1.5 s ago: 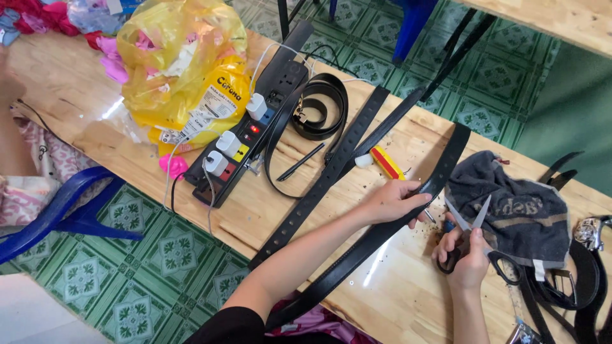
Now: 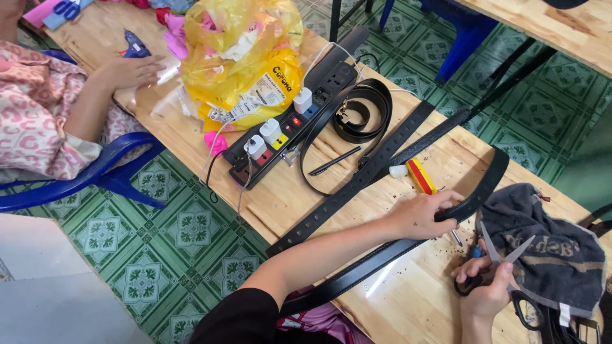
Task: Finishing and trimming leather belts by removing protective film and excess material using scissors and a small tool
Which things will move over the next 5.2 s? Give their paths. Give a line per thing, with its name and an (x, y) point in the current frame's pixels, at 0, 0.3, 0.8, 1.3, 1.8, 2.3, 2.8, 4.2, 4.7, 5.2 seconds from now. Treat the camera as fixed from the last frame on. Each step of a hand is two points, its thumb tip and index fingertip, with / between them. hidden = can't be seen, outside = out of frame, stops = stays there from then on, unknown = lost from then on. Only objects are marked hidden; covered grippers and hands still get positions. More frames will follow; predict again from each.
black-handled scissors: (500, 265) (500, 264) (492, 262) (497, 257) (485, 248) (478, 241) (473, 240) (470, 227) (473, 227) (465, 226)
left hand: (455, 221)/(465, 202) (466, 221)/(478, 218) (467, 232)/(472, 229) (465, 231)/(464, 229) (463, 211)/(463, 213) (460, 200)/(457, 207) (465, 238)/(476, 229) (464, 226)/(463, 223) (471, 220)/(471, 218) (470, 222)/(472, 223)
right hand: (509, 265)/(480, 244) (508, 264)/(476, 248) (498, 261)/(467, 242) (505, 261)/(492, 240) (500, 256)/(498, 238) (495, 253)/(494, 236) (490, 255)/(491, 238) (481, 257)/(546, 261) (441, 261)/(480, 247) (430, 254)/(452, 244)

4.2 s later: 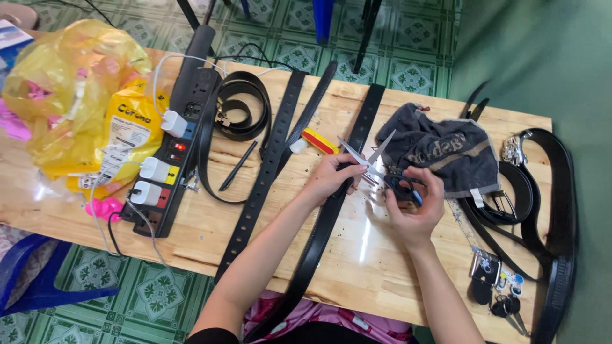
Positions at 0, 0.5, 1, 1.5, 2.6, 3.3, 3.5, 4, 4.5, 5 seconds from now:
black-handled scissors: (368, 167) (366, 167) (360, 169) (358, 166) (375, 170) (374, 179) (374, 179) (371, 187) stops
left hand: (365, 168)/(364, 166) (362, 162)/(363, 160) (365, 164)/(368, 163) (363, 159)/(362, 153) (368, 169)/(369, 166) (375, 187)/(372, 175) (362, 168)/(364, 138) (357, 158)/(357, 151) (358, 158)/(355, 163) (357, 154)/(353, 161)
right hand: (386, 188)/(428, 167) (356, 209)/(375, 183) (345, 209)/(354, 192) (350, 203)/(358, 201) (388, 179)/(405, 172) (375, 184)/(372, 183) (377, 183)/(375, 185) (372, 188)/(371, 193) stops

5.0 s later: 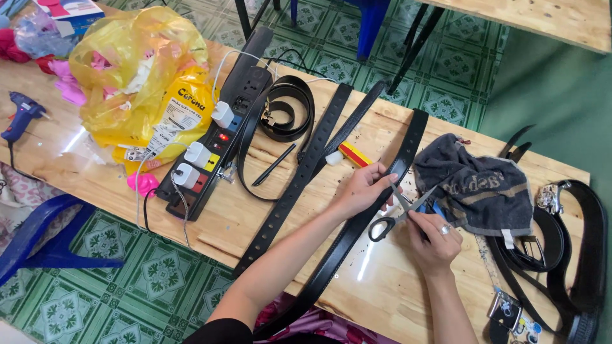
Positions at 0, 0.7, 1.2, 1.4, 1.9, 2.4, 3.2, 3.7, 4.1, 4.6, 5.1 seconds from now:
black-handled scissors: (408, 211) (429, 210) (426, 209) (429, 206) (427, 207) (423, 205) (428, 209) (430, 205) (431, 200) (428, 199) (421, 198)
left hand: (398, 175)/(392, 181) (397, 187)/(405, 185) (396, 182)/(403, 173) (399, 180)/(407, 174) (387, 169)/(406, 174) (393, 185)/(405, 179) (402, 185)/(409, 174) (401, 192)/(411, 185) (397, 190)/(407, 185) (396, 191)/(406, 188) (396, 190)/(404, 180)
right hand: (408, 212)/(407, 213) (426, 211)/(428, 211) (428, 210)/(426, 212) (431, 211)/(431, 209) (430, 211)/(429, 210) (428, 209)/(427, 207) (422, 213)/(427, 208) (444, 217)/(437, 213) (436, 207)/(439, 205) (449, 210)/(438, 207) (431, 207)/(433, 197)

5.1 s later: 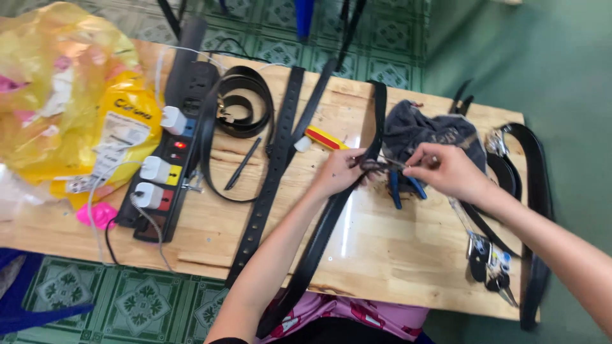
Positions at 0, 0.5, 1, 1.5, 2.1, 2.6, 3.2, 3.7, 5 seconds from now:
long black leather belt strap: (336, 206) (347, 212) (350, 208) (350, 206) (349, 208) (350, 203) (355, 200) (351, 204) (352, 205)
black-handled scissors: (397, 166) (403, 184) (401, 184) (398, 180) (394, 179) (395, 178) (402, 172) (400, 172) (394, 172)
left hand: (371, 164)/(377, 153) (378, 179)/(384, 185) (375, 174)/(382, 167) (371, 171)/(381, 164) (370, 171)/(379, 166) (369, 173)/(378, 165) (372, 176)/(383, 164) (370, 173)/(382, 164) (366, 150)/(377, 174)
right hand: (408, 173)/(408, 163) (438, 193)/(405, 186) (409, 193)/(411, 185) (405, 189)/(405, 182) (403, 185)/(403, 179) (414, 183)/(405, 183) (432, 171)/(399, 171) (430, 172)/(398, 171) (401, 177)/(393, 174)

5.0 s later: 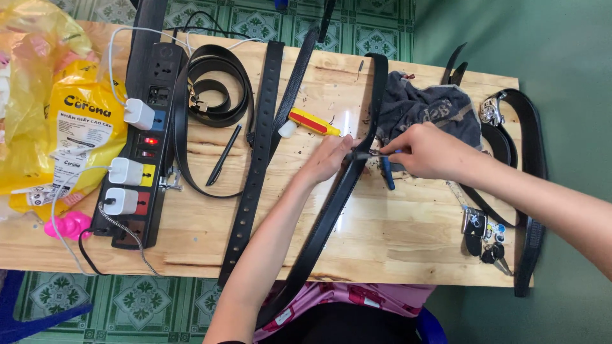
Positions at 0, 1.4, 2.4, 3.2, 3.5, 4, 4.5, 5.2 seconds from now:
black-handled scissors: (384, 154) (387, 157) (387, 154) (404, 160) (413, 157) (410, 158) (406, 161) (403, 159)
left hand: (352, 134)/(366, 157) (348, 136)/(371, 144) (344, 137)/(367, 142) (360, 140)/(366, 144) (364, 137)/(369, 138) (361, 143)/(362, 134) (357, 125)/(366, 130) (356, 134)/(365, 132)
right hand: (392, 160)/(383, 156) (399, 165)/(389, 160) (406, 158)/(401, 161) (411, 162)/(407, 155) (417, 159)/(415, 153) (418, 160)/(413, 159) (411, 164)/(409, 160) (407, 163)/(404, 160)

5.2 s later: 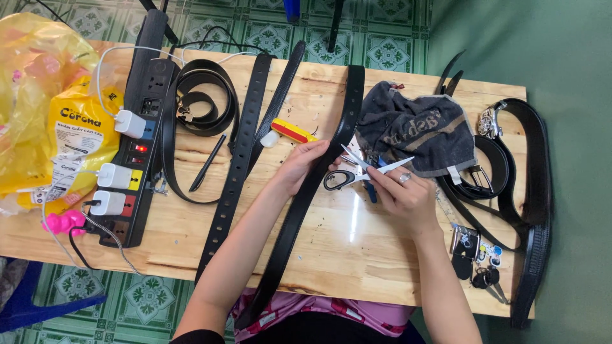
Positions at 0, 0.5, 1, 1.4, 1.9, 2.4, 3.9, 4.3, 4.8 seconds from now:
black-handled scissors: (368, 171) (361, 173) (357, 175) (364, 173) (361, 175) (362, 172) (364, 174) (366, 179) (358, 161)
left hand: (329, 144)/(340, 142) (330, 144)/(337, 141) (334, 147)/(335, 144) (323, 140)/(325, 146) (320, 138)/(328, 146) (335, 152)/(340, 141) (338, 152)/(343, 142) (339, 160)/(349, 154) (329, 152)/(339, 141)
right hand: (373, 175)/(369, 172) (368, 177)/(364, 174) (361, 179)/(357, 176) (367, 175)/(363, 170) (365, 178)/(361, 173) (368, 180)/(363, 173) (372, 181)/(363, 176) (371, 185)/(366, 178) (376, 168)/(369, 168)

